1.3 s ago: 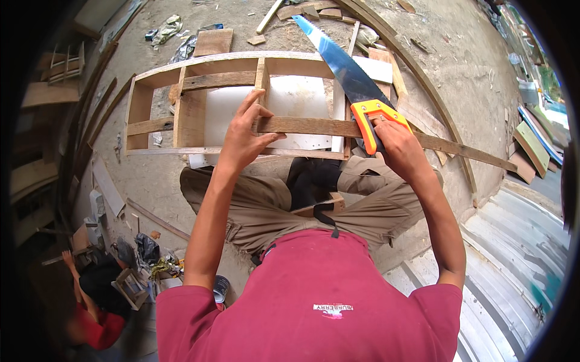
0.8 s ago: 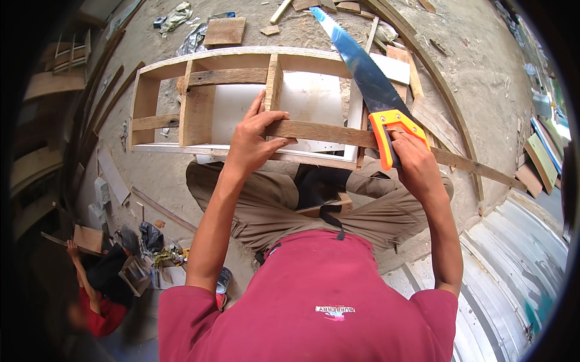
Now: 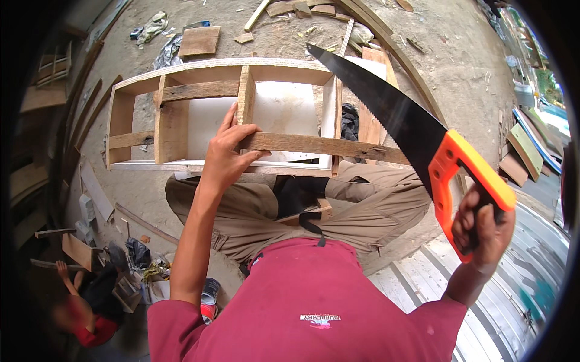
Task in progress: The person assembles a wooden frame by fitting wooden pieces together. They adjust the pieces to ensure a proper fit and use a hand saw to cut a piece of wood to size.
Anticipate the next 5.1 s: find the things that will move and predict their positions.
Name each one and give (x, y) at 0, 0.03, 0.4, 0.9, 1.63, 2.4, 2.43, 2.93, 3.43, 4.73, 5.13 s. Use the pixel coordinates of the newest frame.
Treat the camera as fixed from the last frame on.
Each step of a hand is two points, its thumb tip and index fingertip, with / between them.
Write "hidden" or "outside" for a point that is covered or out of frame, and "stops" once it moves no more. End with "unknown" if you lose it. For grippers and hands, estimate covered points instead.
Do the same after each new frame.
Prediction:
hand saw with orange handle: (412, 129) (422, 136) (440, 161) (424, 123) (384, 100) (479, 99) (466, 90) (382, 92) (390, 89) (450, 67) (428, 57)
long brown wooden strip: (372, 151) (370, 149) (350, 145) (363, 146) (365, 149) (378, 148) (372, 143) (371, 144) (378, 145) (428, 103) (401, 88)
wooden frame with dividers: (222, 115) (222, 115) (222, 115) (222, 115) (222, 115) (222, 115) (222, 115) (222, 115) (215, 113) (212, 28) (219, 38)
left hand: (259, 155)/(256, 131) (259, 154)/(257, 131) (263, 152)/(258, 129) (266, 153)/(261, 129) (268, 152)/(263, 128) (262, 153)/(256, 130) (261, 153)/(254, 131) (257, 157)/(253, 135) (260, 145)/(254, 122) (238, 45)/(225, 37) (237, 57)/(230, 49)
right hand: (488, 203)/(475, 188) (505, 215)/(488, 200) (556, 198)/(533, 192) unknown

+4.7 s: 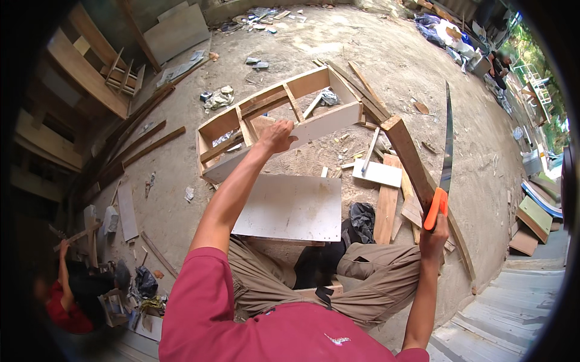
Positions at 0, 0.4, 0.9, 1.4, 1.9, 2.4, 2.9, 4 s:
hand saw with orange handle: (446, 167) (430, 162) (411, 161) (366, 175) (345, 200) (358, 243) (355, 245) (341, 243)
long brown wooden strip: (428, 199) (408, 189) (397, 195) (351, 205) (355, 227) (364, 228) stops
wooden frame with dividers: (279, 119) (279, 128) (276, 145) stops
left hand: (296, 141)/(288, 131) (290, 149)/(286, 140) (287, 166)/(286, 160) (307, 163)/(305, 156) (311, 222)/(312, 210) (318, 220)/(319, 209) (321, 215)/(318, 205) (324, 220)/(321, 211)
right hand: (426, 216)/(434, 210) (415, 209)/(423, 201) (407, 210)/(411, 200) (367, 220)/(373, 213) (360, 234)/(360, 230) (340, 278)/(344, 282) (348, 284)/(346, 280) (330, 276)/(329, 278)

